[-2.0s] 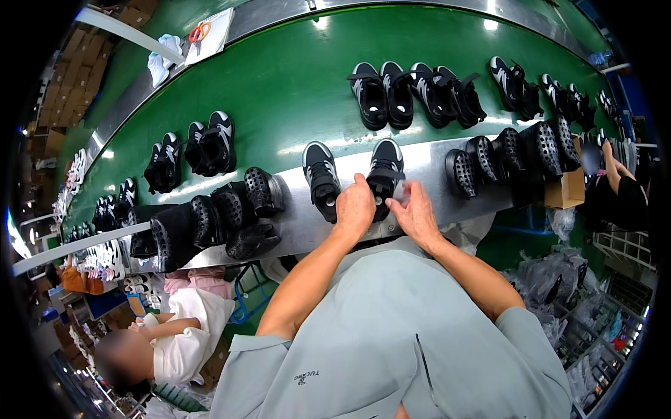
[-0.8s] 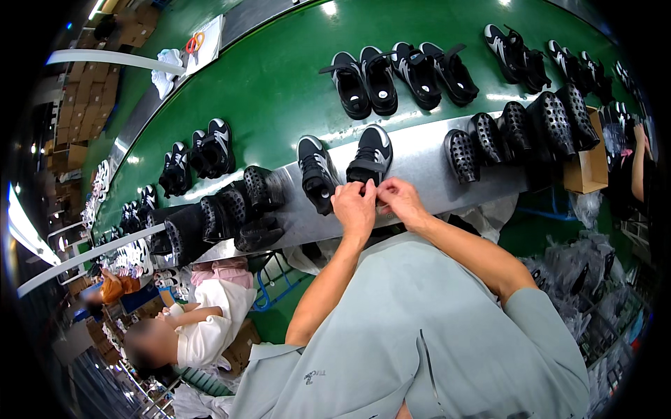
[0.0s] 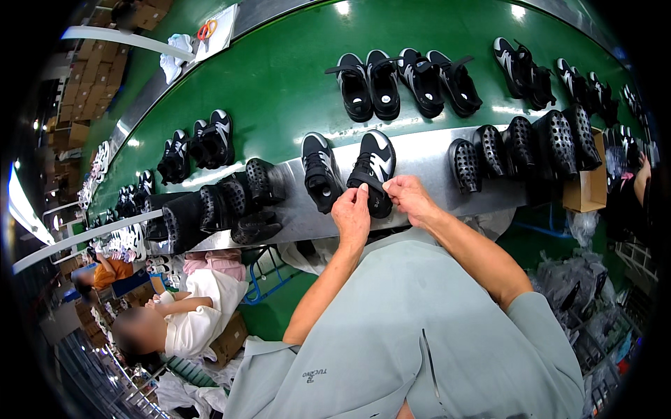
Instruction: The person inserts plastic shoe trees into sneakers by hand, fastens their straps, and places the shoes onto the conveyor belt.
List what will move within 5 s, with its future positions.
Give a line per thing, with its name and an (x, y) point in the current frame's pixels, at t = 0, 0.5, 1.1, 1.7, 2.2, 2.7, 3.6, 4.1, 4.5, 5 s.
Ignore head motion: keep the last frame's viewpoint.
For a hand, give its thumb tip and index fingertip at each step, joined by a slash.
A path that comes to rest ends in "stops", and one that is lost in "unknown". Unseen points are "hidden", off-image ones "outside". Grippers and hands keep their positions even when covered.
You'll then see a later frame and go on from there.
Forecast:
black and grey sneaker: (321, 172) (321, 172) (321, 168) (307, 147) (253, 115) (237, 126) stops
black and grey sneaker: (373, 172) (376, 171) (359, 162) (343, 140) (283, 112) (261, 118) stops
black and grey sneaker: (354, 88) (354, 88) (354, 88) (354, 88) (354, 88) (323, 99) (328, 161) stops
black and grey sneaker: (384, 85) (384, 85) (384, 85) (384, 85) (384, 85) (356, 96) (381, 158) (383, 159) (386, 157) (394, 151)
black and grey sneaker: (421, 83) (421, 83) (421, 83) (421, 83) (451, 55) (436, 48) stops
black and grey sneaker: (456, 83) (456, 83) (456, 83) (437, 75) (476, 67) (463, 73) stops
black perforated shoe tree: (465, 166) (465, 166) (465, 166) (465, 166) (465, 166) (465, 166) (465, 166) (466, 166) (400, 192) (401, 177)
left hand: (364, 186)/(364, 197) (365, 196)/(360, 190) (343, 212)/(347, 189) (349, 178)/(339, 168) (272, 140)/(269, 134) (344, 131)/(348, 119) (378, 167)/(374, 154) (376, 158)/(375, 150) (382, 158)/(383, 152) (395, 155)/(401, 152)
right hand: (382, 185)/(385, 192) (392, 193)/(400, 189) (373, 178)/(378, 173) (432, 119)/(431, 95) (460, 91)/(470, 74) (366, 130)/(372, 122) (438, 201)/(461, 182) (461, 187)/(483, 181) (408, 212)/(425, 211) (398, 170)/(410, 169)

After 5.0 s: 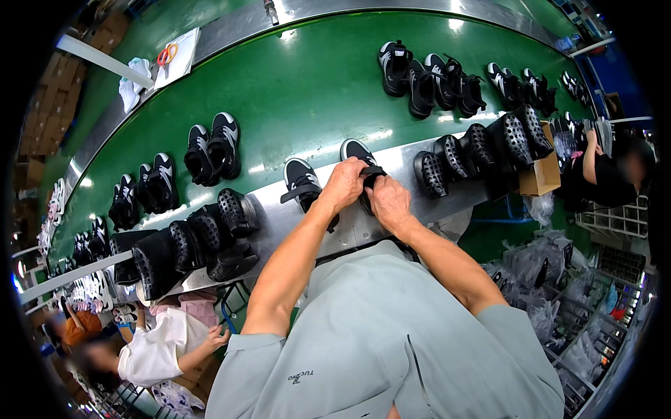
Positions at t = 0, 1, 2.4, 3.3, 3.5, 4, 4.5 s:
black and grey sneaker: (305, 188) (319, 185) (315, 183) (302, 184) (308, 181) (316, 195) (310, 192)
black and grey sneaker: (363, 171) (354, 181) (334, 182) stops
black perforated shoe tree: (236, 212) (236, 212) (339, 221) hidden hidden hidden hidden
left hand: (363, 175)/(369, 171) (345, 222)/(334, 213) (319, 195)/(317, 196) (316, 191)/(314, 188) (320, 189)/(319, 186) (314, 188)/(314, 185) (317, 197)/(308, 180)
right hand: (368, 189)/(379, 186) (368, 190)/(376, 186) (335, 239)/(354, 222) (319, 201)/(329, 192) (321, 202)/(331, 193) (320, 191)/(338, 191) (336, 217)/(342, 194)

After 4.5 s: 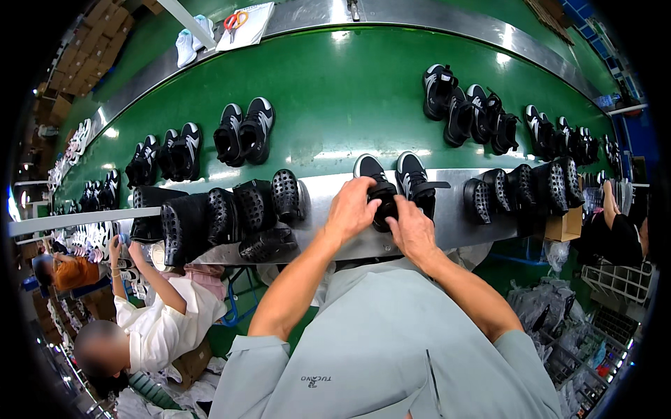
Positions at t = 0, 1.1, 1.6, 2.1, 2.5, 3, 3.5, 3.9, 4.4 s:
black and grey sneaker: (376, 191) (373, 185) (369, 184) (366, 201) (365, 228) (374, 230) (378, 240) (349, 200) (350, 198)
left hand: (377, 197)/(372, 178) (374, 203)/(368, 197) (374, 208)/(374, 204) (358, 226)/(352, 214) (340, 232)/(348, 206) (340, 227)/(359, 204) (341, 233)/(364, 212) (340, 225)/(331, 207) (350, 221)/(337, 221)
right hand: (389, 221)/(400, 200) (385, 204)/(390, 212) (383, 204)/(389, 212) (372, 233)/(381, 234) (375, 214)/(375, 210) (384, 219)/(390, 224) (370, 227)/(378, 228) (361, 225)/(366, 210) (378, 220)/(379, 215)

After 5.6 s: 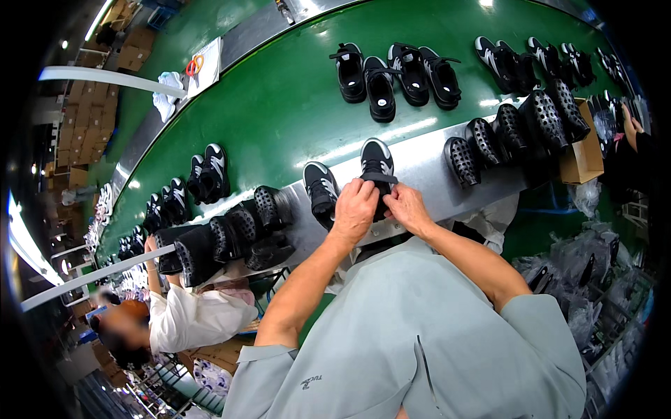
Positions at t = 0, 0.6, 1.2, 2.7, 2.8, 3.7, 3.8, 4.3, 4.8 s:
black and grey sneaker: (322, 194) (322, 194) (322, 194) (327, 195) (323, 196) (285, 147) (266, 141) (230, 153) (230, 153)
black and grey sneaker: (379, 174) (378, 171) (376, 184) (366, 184) (361, 184) (313, 138) (291, 133) (258, 143) (258, 143)
black and grey sneaker: (350, 72) (350, 72) (350, 72) (350, 72) (350, 72) (350, 72) (350, 72) (308, 75) (331, 160)
black and grey sneaker: (380, 89) (380, 89) (380, 89) (380, 89) (380, 89) (380, 89) (380, 89) (330, 87) (362, 150)
black and grey sneaker: (410, 73) (410, 73) (410, 73) (410, 73) (410, 73) (387, 76) (409, 61) (404, 56) (404, 56)
black and grey sneaker: (441, 79) (441, 79) (441, 79) (441, 79) (441, 79) (412, 70) (431, 59) (434, 72) (434, 72)
left hand: (372, 202)/(377, 188) (374, 196)/(366, 199) (363, 194)/(365, 203) (352, 221)/(348, 209) (344, 235)/(339, 220) (325, 180)/(317, 170) (302, 171)/(295, 161) (327, 115)/(334, 93) (366, 202)/(364, 188)
right hand: (387, 197)/(393, 201) (375, 203)/(378, 202) (367, 172)/(372, 182) (378, 200)/(385, 194) (378, 201)/(385, 195) (404, 106)/(410, 96) (423, 91)/(431, 82) (349, 134)/(352, 114) (393, 197)/(394, 186)

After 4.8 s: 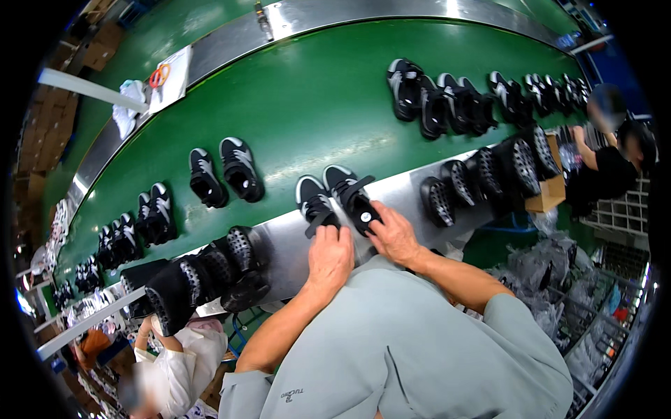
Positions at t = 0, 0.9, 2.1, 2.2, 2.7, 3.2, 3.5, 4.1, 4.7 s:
black and grey sneaker: (317, 205) (315, 213) (315, 213) (315, 213) (315, 213) (319, 214) (345, 210) (337, 207) (343, 207)
black and grey sneaker: (352, 198) (361, 203) (375, 213) (372, 213) (373, 211) (370, 207) (378, 201) (376, 208) (376, 208)
black perforated shoe tree: (437, 201) (437, 199) (384, 241) (386, 238) hidden hidden hidden hidden hidden
black perforated shoe tree: (242, 250) (242, 250) (242, 250) (242, 250) (242, 250) (242, 250) (242, 250) (254, 235) (353, 262)
left hand: (347, 243)/(346, 230) (364, 211)/(354, 204) (364, 218)/(368, 213) (363, 219)/(369, 213) (375, 234)/(359, 195) (348, 250)/(335, 235) (364, 247)/(356, 238) (269, 257)/(251, 253) (342, 226)/(340, 223)
right hand: (371, 235)/(373, 225) (436, 222)/(453, 216) (388, 249)/(401, 250) (391, 245)/(402, 243) (387, 231)/(394, 216) (382, 221)/(388, 217) (389, 217)/(399, 210) (329, 253)/(342, 235) (355, 275)/(376, 257)

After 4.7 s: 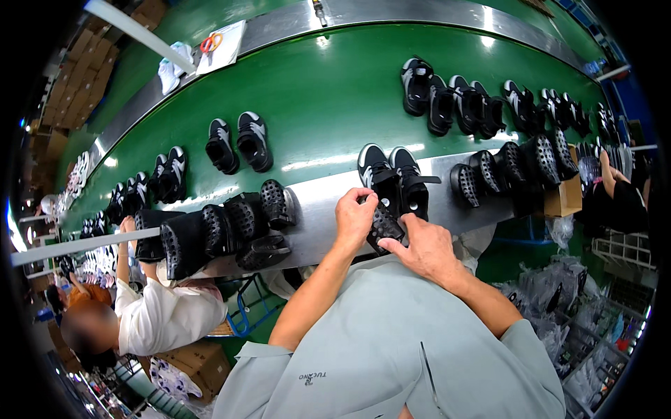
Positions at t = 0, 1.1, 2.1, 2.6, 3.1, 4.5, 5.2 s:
black and grey sneaker: (379, 178) (359, 180) (358, 181) (353, 188) (357, 184) (271, 136) (271, 136)
black and grey sneaker: (411, 182) (411, 182) (411, 182) (411, 182) (411, 183) (302, 119) (302, 119)
black and grey sneaker: (416, 86) (416, 86) (416, 86) (416, 86) (416, 86) (387, 88) (357, 177)
black and grey sneaker: (439, 106) (439, 106) (439, 106) (439, 106) (439, 106) (415, 90) (386, 177)
left hand: (374, 196)/(372, 195) (355, 192)/(358, 185) (353, 194)/(349, 185) (350, 203)/(355, 191) (371, 234)/(382, 212) (365, 204)/(364, 197) (393, 202)/(391, 185)
right hand: (385, 240)/(406, 227) (371, 216)/(376, 196) (368, 198)/(376, 192) (367, 201)/(377, 195) (424, 202)/(431, 194) (410, 117)/(393, 92) (390, 231)/(387, 220)

